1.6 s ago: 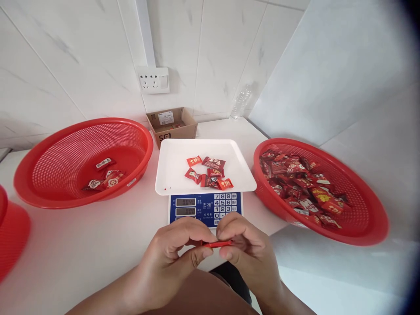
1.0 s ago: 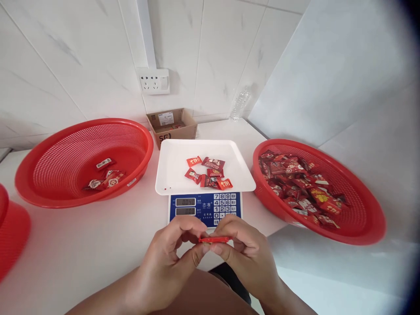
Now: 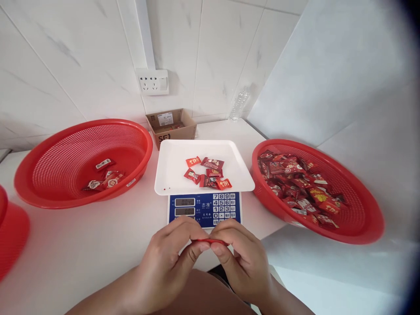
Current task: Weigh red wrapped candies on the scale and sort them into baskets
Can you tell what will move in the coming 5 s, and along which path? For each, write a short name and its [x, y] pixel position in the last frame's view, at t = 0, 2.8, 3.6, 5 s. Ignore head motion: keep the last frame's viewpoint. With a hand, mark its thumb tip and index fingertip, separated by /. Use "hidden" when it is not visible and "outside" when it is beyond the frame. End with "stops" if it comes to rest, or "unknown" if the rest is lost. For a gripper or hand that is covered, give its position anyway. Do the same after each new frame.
red candy packet: [211, 242] [287, 197] [289, 195] [287, 192]
red plastic basket: [86, 163] hidden [75, 163] [75, 163]
right hand: [215, 243]/[207, 248] [276, 195]/[278, 195] [278, 191]/[277, 192] [279, 191]/[274, 189]

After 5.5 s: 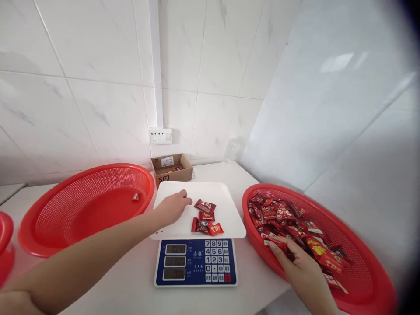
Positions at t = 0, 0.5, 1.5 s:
left hand: [185, 204]/[189, 205] [170, 204]/[174, 202] [156, 191]/[158, 186]

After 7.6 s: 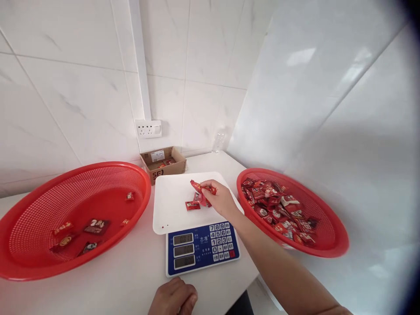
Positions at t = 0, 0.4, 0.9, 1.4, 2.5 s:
large red and yellow candy packet: [198, 187] [208, 181] [205, 198] stops
small orange-red candy: hidden hidden [230, 204] [284, 210] [219, 211]
right hand: [204, 189]/[200, 187] [212, 183]/[209, 179] [227, 198]/[222, 191] [284, 211]/[283, 204] [267, 218]/[266, 211]

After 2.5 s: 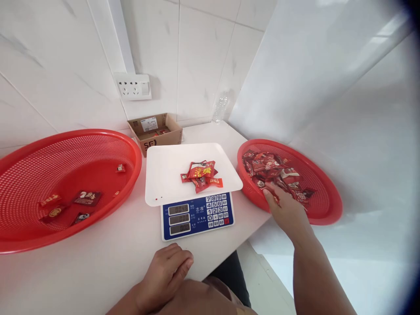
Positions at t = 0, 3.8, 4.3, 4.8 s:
red plastic basket: [64, 189] [63, 197] [56, 201] [60, 185]
left hand: [189, 260]/[191, 265] [25, 183]/[3, 175] [75, 203]/[70, 195] unknown

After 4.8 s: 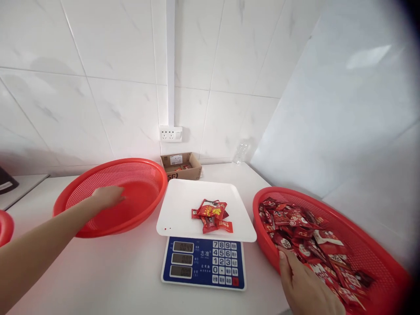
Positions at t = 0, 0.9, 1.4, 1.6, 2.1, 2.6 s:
large red and yellow candy packet: [212, 210] [161, 176] [141, 201] stops
narrow red candy: [196, 214] [196, 214] [202, 212] [198, 210] [132, 206] [132, 206]
red candy with dark print: [209, 224] [209, 224] [209, 224] [209, 224] [209, 224] [183, 187]

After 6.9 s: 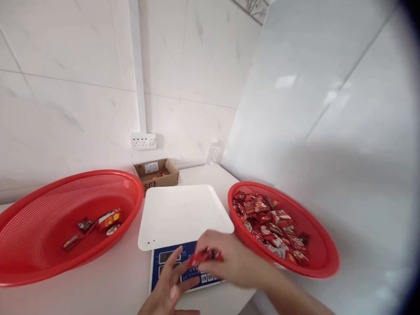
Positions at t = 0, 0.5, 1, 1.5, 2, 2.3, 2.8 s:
handful of red candies: [205, 257] [170, 254] [162, 251] [170, 264] [166, 270] [166, 269] [176, 261]
small red and white candy: hidden hidden [181, 205] [171, 203] [169, 202] [178, 201] [182, 201]
small red and white candy: hidden hidden hidden [194, 214] [194, 203] stops
right hand: [201, 260]/[197, 254] [168, 271]/[165, 244] [190, 209]/[183, 198] [191, 219]/[185, 206] [179, 211]/[167, 205] [183, 211]/[174, 207] [186, 265]/[174, 250]

